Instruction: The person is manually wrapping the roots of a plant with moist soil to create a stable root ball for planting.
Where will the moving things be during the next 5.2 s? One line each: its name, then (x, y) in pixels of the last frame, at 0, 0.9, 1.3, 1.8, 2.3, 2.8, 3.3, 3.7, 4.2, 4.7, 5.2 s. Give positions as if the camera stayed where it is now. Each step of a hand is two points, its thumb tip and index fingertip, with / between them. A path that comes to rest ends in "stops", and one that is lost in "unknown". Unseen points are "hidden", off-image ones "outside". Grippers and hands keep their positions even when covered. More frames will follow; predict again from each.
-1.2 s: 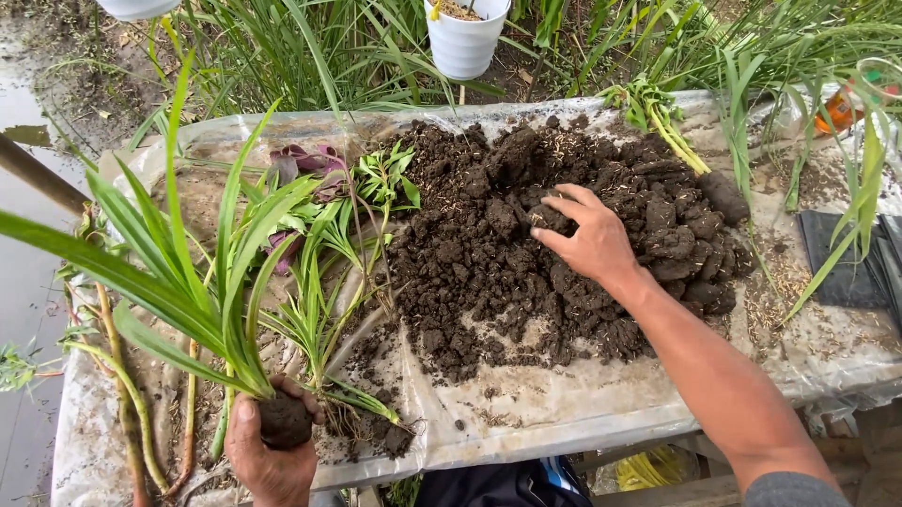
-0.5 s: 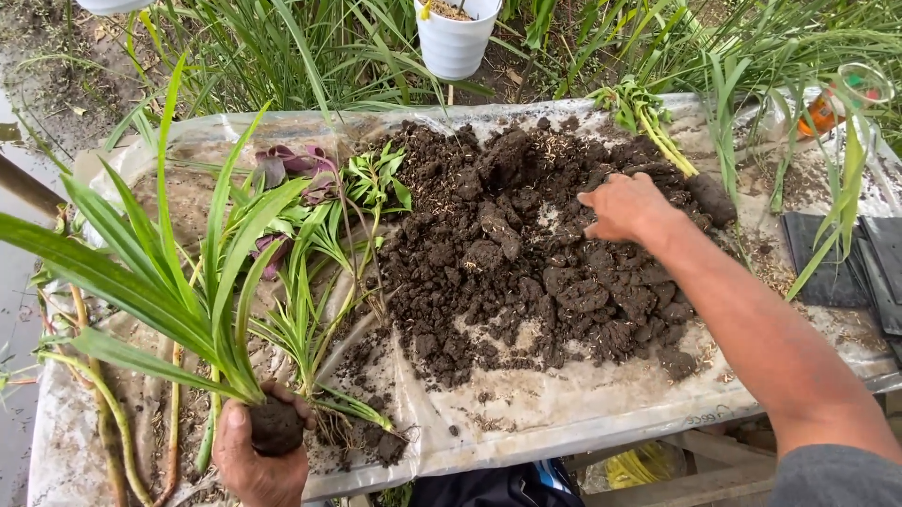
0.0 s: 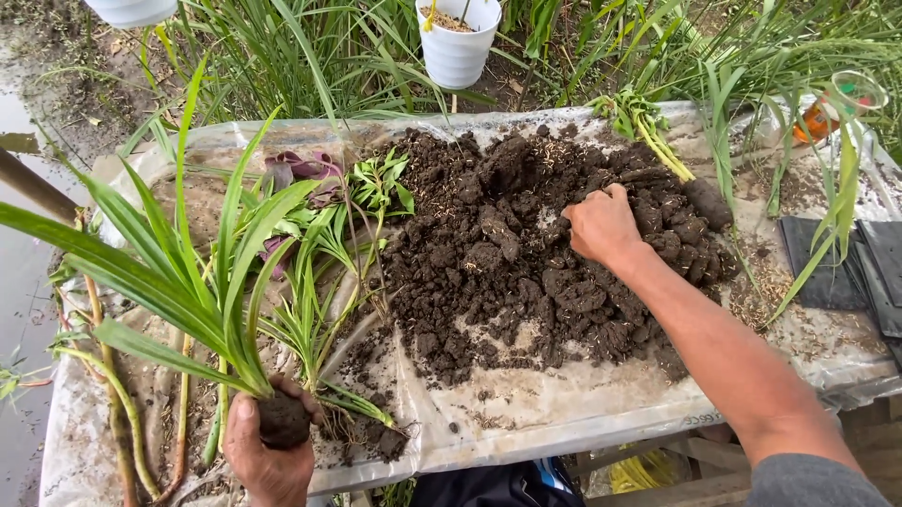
long-leaved green plant with soil root ball: (221, 313) (213, 320) (223, 317) (227, 322) (226, 319) (229, 317) (275, 282) (331, 279) (337, 279) (327, 275) (282, 288)
handful clump of dark moist soil: hidden (475, 238) (470, 277) (479, 279) (464, 281) (453, 315) (412, 325) (396, 335) (385, 350) hidden hidden
left hand: (251, 406)/(276, 384) (250, 405)/(274, 391) (258, 400)/(273, 387) (262, 402)/(281, 388) (263, 408)/(281, 393) (251, 406)/(281, 385) (286, 376)/(321, 349) (339, 369)/(356, 347) (359, 365)/(359, 326) (371, 356)/(358, 332) (342, 360)/(340, 347)
right hand: (589, 225)/(577, 229) (495, 213)/(456, 225) (462, 249)/(447, 247) (468, 273)/(456, 269) (466, 266)/(456, 273) (441, 282)/(434, 308) (410, 345)/(395, 303) (403, 358)/(395, 315) (394, 352)/(377, 330) (394, 368)/(374, 326) (387, 387)/(372, 358)

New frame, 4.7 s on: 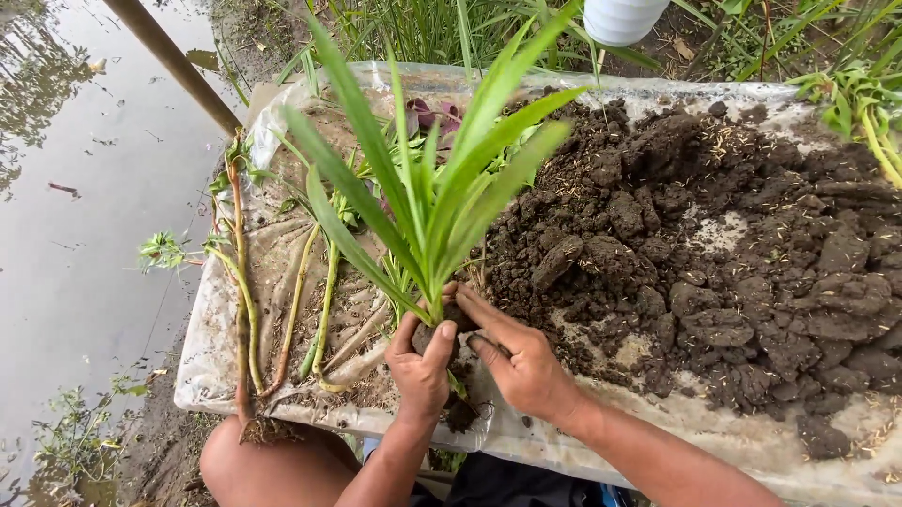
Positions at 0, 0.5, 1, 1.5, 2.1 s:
long-leaved green plant with soil root ball: (427, 234) (383, 237) (491, 259) (486, 246) (499, 242)
left hand: (453, 325)/(445, 297) (425, 321)/(426, 307) (483, 351)/(491, 339) (475, 332)/(490, 327) (468, 326)/(486, 332)
right hand: (473, 344)/(463, 296) (462, 359)/(453, 328) (500, 299)/(454, 297) (511, 315)/(467, 318) (536, 297)/(489, 311)

